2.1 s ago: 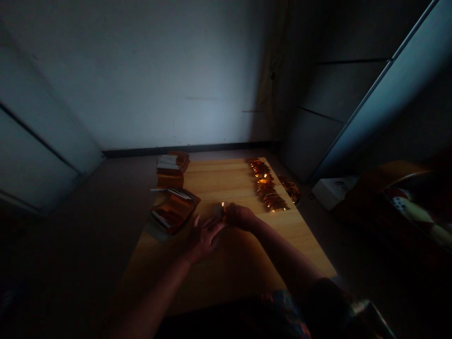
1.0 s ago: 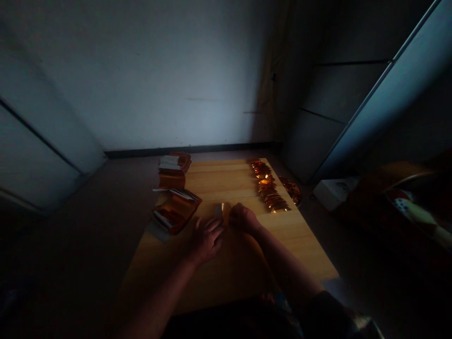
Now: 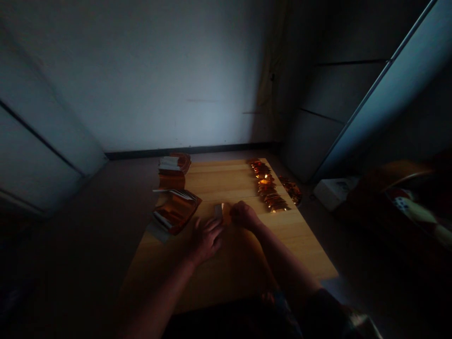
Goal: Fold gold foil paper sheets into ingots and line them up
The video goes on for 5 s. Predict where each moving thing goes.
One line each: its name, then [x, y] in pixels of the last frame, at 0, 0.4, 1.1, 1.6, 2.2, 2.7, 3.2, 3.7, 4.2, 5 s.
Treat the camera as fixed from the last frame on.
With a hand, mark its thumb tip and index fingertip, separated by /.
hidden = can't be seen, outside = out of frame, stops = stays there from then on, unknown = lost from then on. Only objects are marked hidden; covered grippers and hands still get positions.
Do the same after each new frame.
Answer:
left hand: [218, 238]/[227, 228] [216, 221]/[217, 222] [218, 221]/[219, 224] [219, 223]/[220, 226] [216, 229]/[222, 226] [215, 231]/[223, 228] [216, 230]/[227, 221] stops
right hand: [233, 216]/[230, 214] [228, 222]/[228, 224] [230, 223]/[231, 223] [232, 221]/[231, 221] [232, 218]/[231, 217] [229, 216]/[233, 213] [229, 215]/[233, 214] [234, 212]/[232, 211] [232, 216]/[232, 215] [226, 214]/[229, 211]

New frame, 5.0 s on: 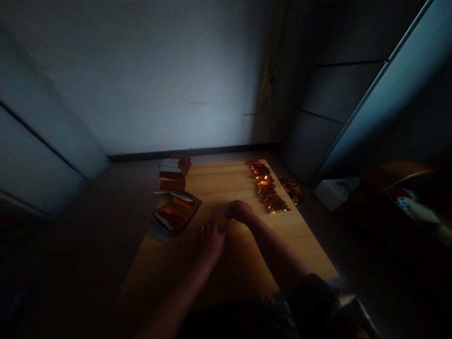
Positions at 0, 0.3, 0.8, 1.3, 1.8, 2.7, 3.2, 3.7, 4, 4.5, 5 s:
left hand: [218, 232]/[226, 222] [220, 232]/[227, 224] [220, 221]/[221, 224] [217, 225]/[221, 223] [220, 228]/[223, 214] [219, 229]/[223, 221] [217, 228]/[224, 216] [220, 228]/[225, 216] [220, 228]/[224, 217] [222, 224]/[223, 214] [221, 225]/[224, 218]
right hand: [227, 215]/[230, 212] [230, 209]/[231, 210] [228, 229]/[228, 226] [227, 234]/[226, 229] [224, 230]/[221, 231] [225, 227]/[225, 228] [226, 224]/[226, 225] [228, 222]/[226, 224] [229, 222]/[228, 222] [228, 223]/[226, 223] [227, 218]/[231, 216]

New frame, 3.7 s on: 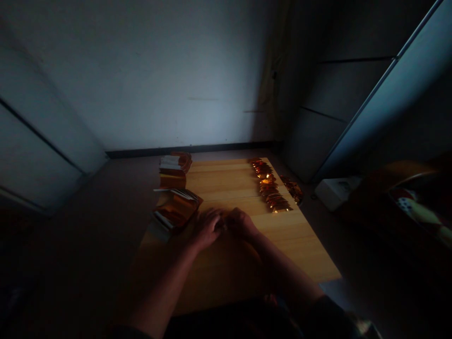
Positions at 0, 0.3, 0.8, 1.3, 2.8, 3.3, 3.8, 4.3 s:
gold foil paper sheet: [224, 221] [223, 221] [224, 219] [224, 216] [227, 213] stops
left hand: [220, 227]/[225, 214] [220, 227]/[225, 215] [222, 222]/[224, 212] [222, 223]/[224, 216] [220, 220]/[225, 212] [221, 216]/[223, 218] [220, 221]/[225, 218] [216, 218]/[222, 217]
right hand: [229, 221]/[227, 223] [230, 221]/[229, 221] [229, 221]/[227, 221] [227, 216]/[232, 214] [235, 215]/[232, 213] [233, 219]/[231, 216] [233, 219]/[229, 216] [236, 214]/[232, 215]

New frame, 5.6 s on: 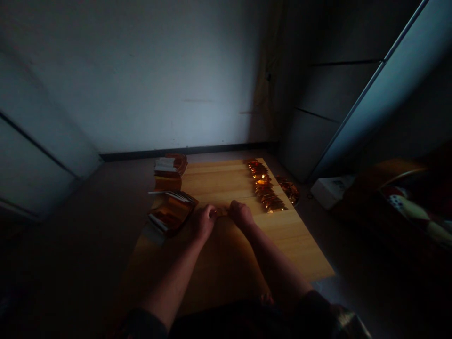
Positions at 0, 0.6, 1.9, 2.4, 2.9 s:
right hand: [232, 208]/[231, 209] [230, 211]/[230, 210] [233, 206]/[229, 204] [233, 214]/[237, 218] [231, 215]/[231, 215]

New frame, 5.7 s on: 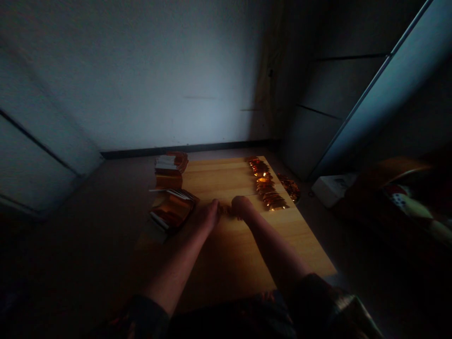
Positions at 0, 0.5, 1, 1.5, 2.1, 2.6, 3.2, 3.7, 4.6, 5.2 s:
left hand: [218, 210]/[219, 208] [218, 209]/[220, 209] [218, 209]/[219, 209] [216, 212]/[220, 212] [215, 213]/[219, 211] [215, 213]/[220, 211] [215, 213]/[220, 211] [216, 212]/[221, 210] [214, 213]/[221, 211] [207, 219]/[215, 215]

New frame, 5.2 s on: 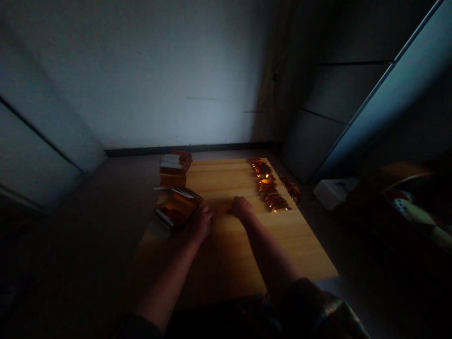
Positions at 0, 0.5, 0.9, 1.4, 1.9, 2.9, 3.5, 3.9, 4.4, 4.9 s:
left hand: [209, 219]/[217, 215] [211, 220]/[219, 214] [212, 221]/[216, 217] [211, 221]/[217, 218] [220, 212]/[220, 211] [217, 210]/[220, 209] [215, 211]/[219, 210] [215, 211]/[219, 209] stops
right hand: [226, 214]/[234, 202] [222, 208]/[219, 206] [216, 213]/[220, 206] [224, 210]/[223, 205] [227, 206]/[223, 204] [232, 211]/[231, 211] [234, 207]/[232, 208] [232, 209]/[230, 211] stops

